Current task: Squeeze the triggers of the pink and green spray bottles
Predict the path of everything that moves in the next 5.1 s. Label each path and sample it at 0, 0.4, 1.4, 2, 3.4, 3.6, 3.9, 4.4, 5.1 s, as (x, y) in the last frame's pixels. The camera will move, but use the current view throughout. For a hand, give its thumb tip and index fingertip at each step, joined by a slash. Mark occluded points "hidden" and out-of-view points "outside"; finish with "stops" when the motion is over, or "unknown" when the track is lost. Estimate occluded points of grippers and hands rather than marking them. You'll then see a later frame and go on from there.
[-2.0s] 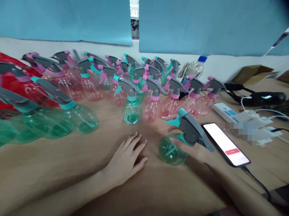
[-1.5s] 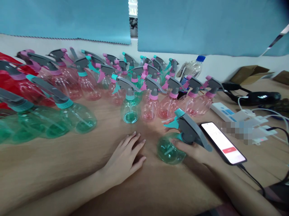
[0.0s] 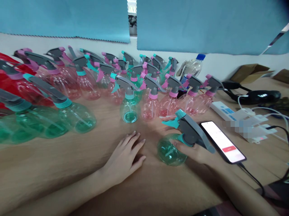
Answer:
green spray bottle with grey and teal trigger: (177, 142) (177, 142) (177, 142) (178, 144) (177, 144) (177, 144) (177, 145) (177, 144) (179, 148)
right hand: (173, 139)/(158, 120) (171, 138)/(159, 119) (171, 136)/(164, 132) (174, 139)/(172, 131) (170, 141)/(164, 120) (169, 141)/(164, 121) (169, 141)/(163, 121) (169, 141)/(161, 120) (170, 140)/(169, 142)

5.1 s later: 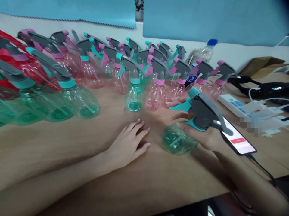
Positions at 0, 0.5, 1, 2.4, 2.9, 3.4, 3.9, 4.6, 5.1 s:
green spray bottle with grey and teal trigger: (186, 131) (186, 132) (188, 132) (187, 131) (186, 130) (187, 130) (187, 132) (186, 131) (161, 131)
left hand: (149, 143)/(149, 130) (149, 143)/(150, 130) (149, 143)/(150, 130) (149, 143)/(150, 131) (149, 142)/(150, 131) (148, 143)/(150, 131) (149, 143)/(150, 131) (148, 142)/(149, 130) (149, 148)/(148, 124)
right hand: (177, 124)/(176, 126) (179, 126)/(177, 127) (179, 124)/(179, 126) (175, 122)/(176, 119) (175, 122)/(175, 122) (177, 124)/(175, 119) (179, 124)/(180, 122) (175, 124)/(169, 118) (150, 119)/(152, 114)

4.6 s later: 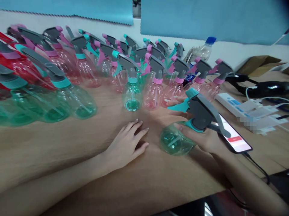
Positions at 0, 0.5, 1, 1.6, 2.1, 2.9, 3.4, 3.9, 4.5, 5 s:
green spray bottle with grey and teal trigger: (184, 131) (159, 132) (106, 119) (104, 99) (105, 95) (104, 93) stops
green spray bottle with grey and teal trigger: (132, 90) (132, 90) (132, 90) (132, 90) (131, 93) (140, 111) (175, 139) (181, 140) (176, 125) (173, 123)
left hand: (146, 142)/(147, 130) (147, 148)/(145, 124) (115, 129)/(105, 112) (110, 104)/(93, 83) (111, 99)/(89, 78) (135, 135)/(126, 111) (175, 167)/(175, 127) (169, 165)/(174, 126) (149, 164)/(151, 131) (148, 165)/(150, 137)
right hand: (173, 125)/(167, 119) (148, 119)/(150, 114) (81, 124)/(91, 88) (132, 94)/(141, 80) (123, 94)/(130, 81) (131, 117)/(142, 104) (170, 154)/(167, 123) (183, 130)/(174, 114) (174, 113)/(178, 113) unknown

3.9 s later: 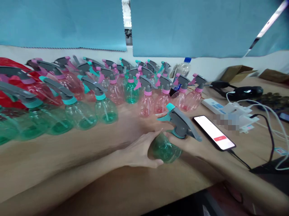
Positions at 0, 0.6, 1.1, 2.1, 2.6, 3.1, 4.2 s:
green spray bottle with grey and teal trigger: (171, 142) (165, 128) (162, 127) (156, 123) stops
left hand: (162, 165)/(164, 130) (146, 167)/(147, 136) (145, 169)/(146, 142) (145, 167)/(146, 143) (146, 166)/(146, 144) (146, 163)/(146, 144) (143, 154)/(142, 138)
right hand: (167, 132)/(159, 120) (161, 119)/(164, 119) unknown

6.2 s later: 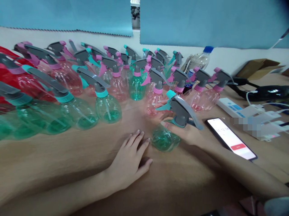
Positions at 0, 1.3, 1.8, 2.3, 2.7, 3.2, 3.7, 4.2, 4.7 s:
right hand: (161, 122)/(162, 127) (164, 123)/(154, 117) unknown

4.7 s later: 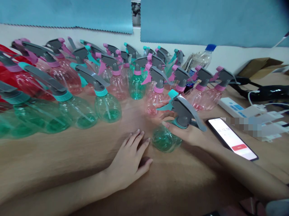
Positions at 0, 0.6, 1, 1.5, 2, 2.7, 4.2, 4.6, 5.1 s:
right hand: (163, 123)/(165, 131) (165, 124)/(162, 123) (166, 123)/(168, 127) (165, 123)/(167, 128) (164, 121)/(153, 119) (163, 121)/(152, 111) (166, 122)/(164, 124) (162, 121)/(154, 109) (157, 127)/(165, 105)

